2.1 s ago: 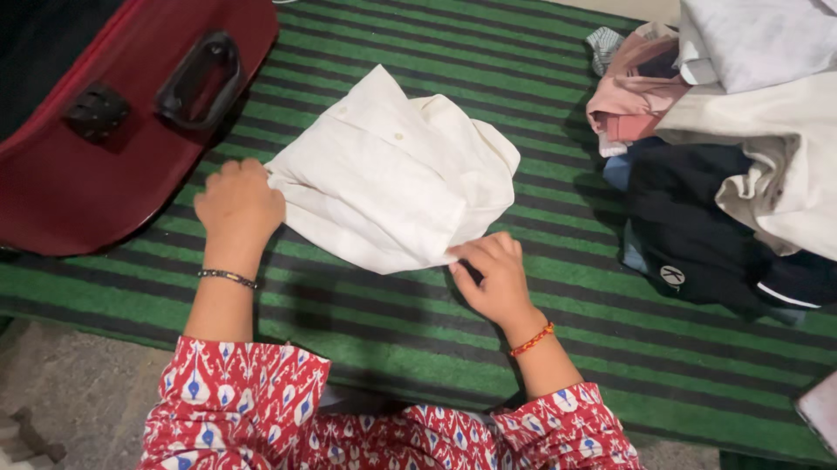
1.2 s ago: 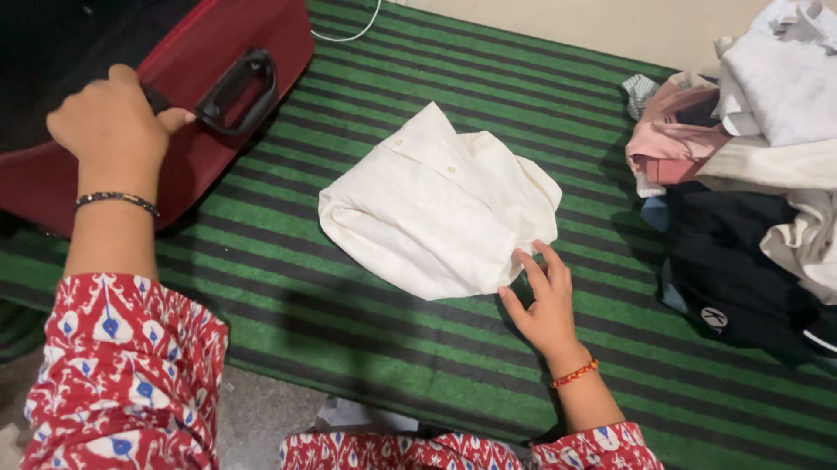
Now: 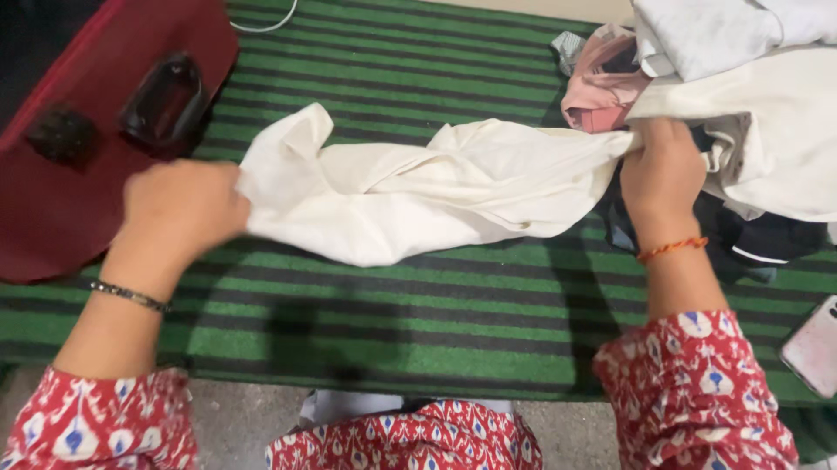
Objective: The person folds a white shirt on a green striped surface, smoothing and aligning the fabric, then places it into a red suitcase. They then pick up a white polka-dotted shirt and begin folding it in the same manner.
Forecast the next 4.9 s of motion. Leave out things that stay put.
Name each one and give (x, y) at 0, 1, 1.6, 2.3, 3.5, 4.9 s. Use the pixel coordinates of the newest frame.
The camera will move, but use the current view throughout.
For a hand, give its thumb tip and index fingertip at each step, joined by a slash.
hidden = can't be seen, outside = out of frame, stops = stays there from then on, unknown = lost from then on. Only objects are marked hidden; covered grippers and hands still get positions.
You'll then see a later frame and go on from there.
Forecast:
white shirt: (425, 189) (402, 179) (395, 173) (435, 167) (429, 149) outside
left hand: (239, 207)/(234, 201) (272, 45)/(257, 48) (253, 143)/(248, 123) (303, 186)/(290, 147) (248, 108)/(248, 86) outside
right hand: (640, 148)/(632, 138) (580, 186)/(590, 190) (439, 238)/(445, 229) (602, 173)/(592, 169) (571, 214)/(569, 198) (776, 30)/(772, 28)

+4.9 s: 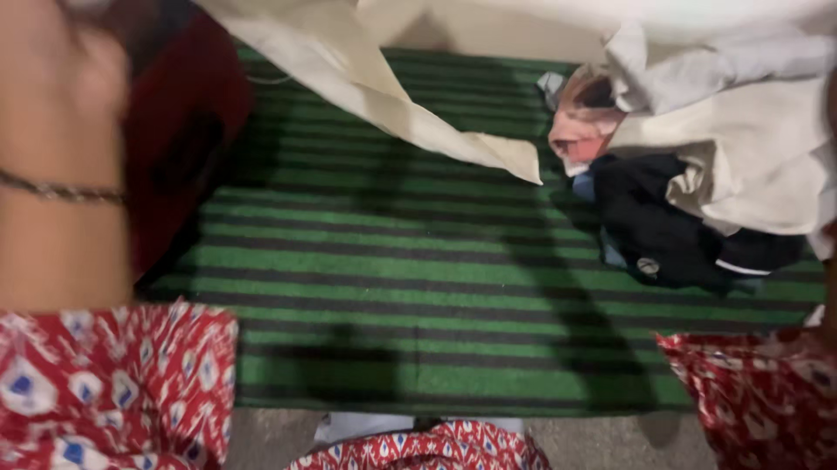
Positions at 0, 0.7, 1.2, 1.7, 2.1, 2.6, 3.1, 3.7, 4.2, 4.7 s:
white shirt: (353, 52) (428, 213) (430, 240) (421, 234) (420, 235) (420, 235) (422, 235) (402, 232) (393, 243) (401, 238)
red suitcase: (170, 124) (170, 124) (170, 124) (170, 124) (64, 196) outside (84, 208) stops
left hand: (116, 2)/outside (260, 285)/(261, 271) (278, 253)/(268, 230) (265, 193)/(257, 178) (183, 183)/(151, 146) (147, 186)/(80, 122) (301, 229)/(302, 216) (205, 257)/(183, 231) (160, 282)/(136, 268) (303, 257)/(276, 233)
right hand: (729, 80)/(725, 78) (596, 321)/(574, 306) (553, 293)/(550, 275) (517, 272)/(536, 246) (519, 274)/(538, 248) (521, 273)/(538, 246) (523, 271)/(540, 245) (534, 280)/(549, 258) (588, 312)/(605, 322) (582, 306)/(613, 310)

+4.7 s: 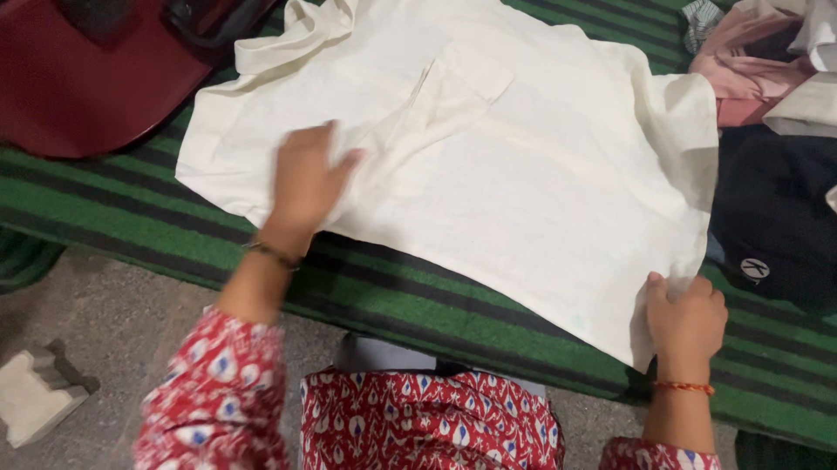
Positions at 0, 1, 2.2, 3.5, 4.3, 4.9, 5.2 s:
white shirt: (464, 157) (462, 152) (462, 171) (443, 141) (458, 140) (456, 128) (459, 129)
left hand: (356, 155)/(329, 121) (178, 165)/(170, 150) (238, 163)/(240, 136) (239, 204)/(208, 202) (317, 52)/(329, 63) (303, 90)/(284, 53) (305, 87)/(274, 34)
right hand: (655, 278)/(690, 292) (648, 287)/(691, 307) (731, 286)/(722, 275) (580, 235)/(584, 215) (393, 232)/(403, 209) (424, 198)/(437, 187) (337, 298)/(342, 240)

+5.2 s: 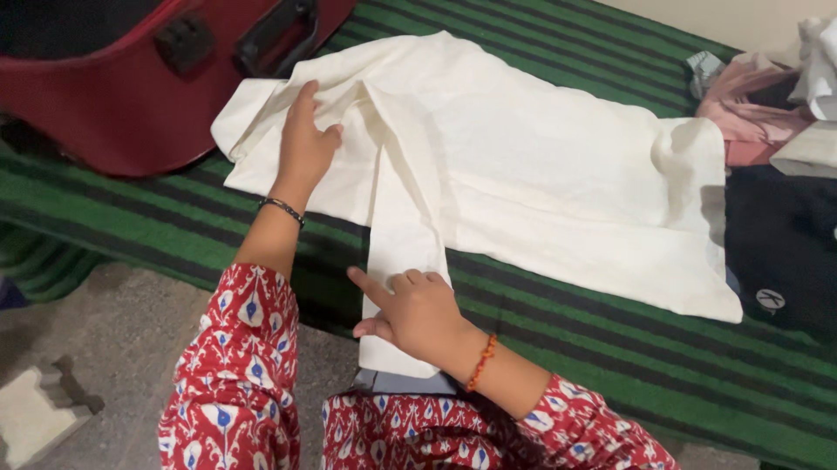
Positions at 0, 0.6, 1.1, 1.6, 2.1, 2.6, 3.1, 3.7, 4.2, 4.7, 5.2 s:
white shirt: (481, 172) (474, 169) (476, 172) (467, 176) (466, 178) (474, 176) (469, 169) (453, 167) stops
left hand: (338, 130)/(315, 84) (321, 120)/(321, 117) (321, 156)/(316, 146) (385, 200)/(408, 179) (398, 201)/(403, 172) (379, 165)/(387, 155) (378, 197)/(380, 189) (375, 144)/(382, 148) (435, 197)/(438, 173) (446, 205)/(445, 165) (425, 142)/(423, 119)
right hand: (363, 327)/(370, 272) (571, 179)/(601, 180) (644, 205)/(636, 199) (617, 262)/(608, 244) (619, 250)/(618, 232) (651, 218)/(654, 203) (609, 281)/(612, 270) (572, 240)/(595, 212) (552, 242)/(571, 204) (539, 241)/(558, 205) (587, 202)/(591, 183)

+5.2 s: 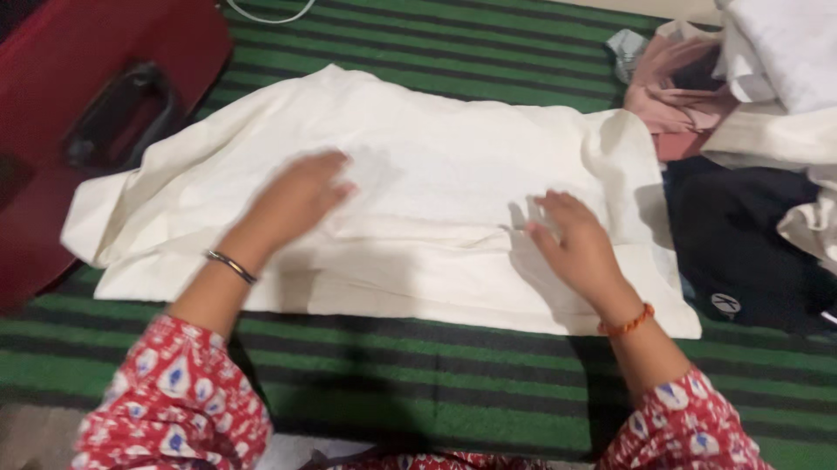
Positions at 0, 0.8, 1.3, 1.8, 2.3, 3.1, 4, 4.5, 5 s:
white shirt: (379, 209) (395, 209) (389, 202) (390, 220) (391, 225) (404, 223) (404, 223) (408, 212) (391, 195)
left hand: (347, 191)/(344, 164) (252, 96)/(242, 90) (246, 106)/(241, 98) (220, 180)/(223, 178) (302, 195)/(311, 177) (408, 234)/(403, 206) (416, 220)/(389, 195) (376, 200)/(356, 167) (363, 184)/(331, 181)
right hand: (531, 228)/(533, 205) (592, 139)/(588, 110) (596, 134)/(601, 124) (626, 236)/(634, 224) (616, 250)/(619, 243) (552, 234)/(567, 210) (522, 202)/(532, 175) (478, 125)/(481, 95) (508, 99)/(512, 84)

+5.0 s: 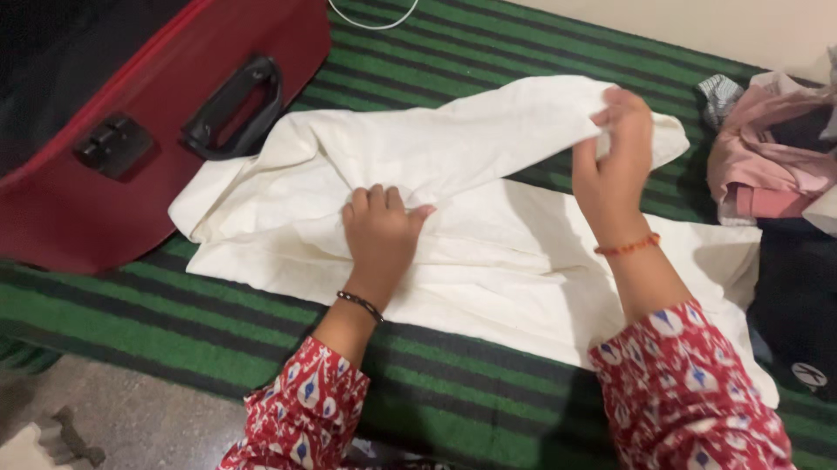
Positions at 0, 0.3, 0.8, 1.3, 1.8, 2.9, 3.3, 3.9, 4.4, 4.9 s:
white shirt: (471, 228) (466, 258) (467, 267) (466, 272) (460, 292) (457, 289) (463, 286) (457, 288) (468, 276) (469, 267)
left hand: (426, 206)/(395, 200) (399, 192)/(380, 198) (378, 152)/(398, 126) (351, 134)/(368, 131) (258, 204)/(281, 202) (247, 169)/(241, 172) (251, 140)/(245, 135) (304, 142)/(304, 143) (436, 216)/(432, 189) (379, 169)/(375, 152)
right hand: (586, 137)/(594, 123) (557, 289)/(557, 271) (557, 246)/(521, 217) (575, 259)/(577, 245) (549, 342)/(540, 337) (676, 374)/(663, 345) (697, 301)/(672, 287) (705, 245)/(697, 239) (681, 228)/(687, 227) (742, 225)/(737, 211)

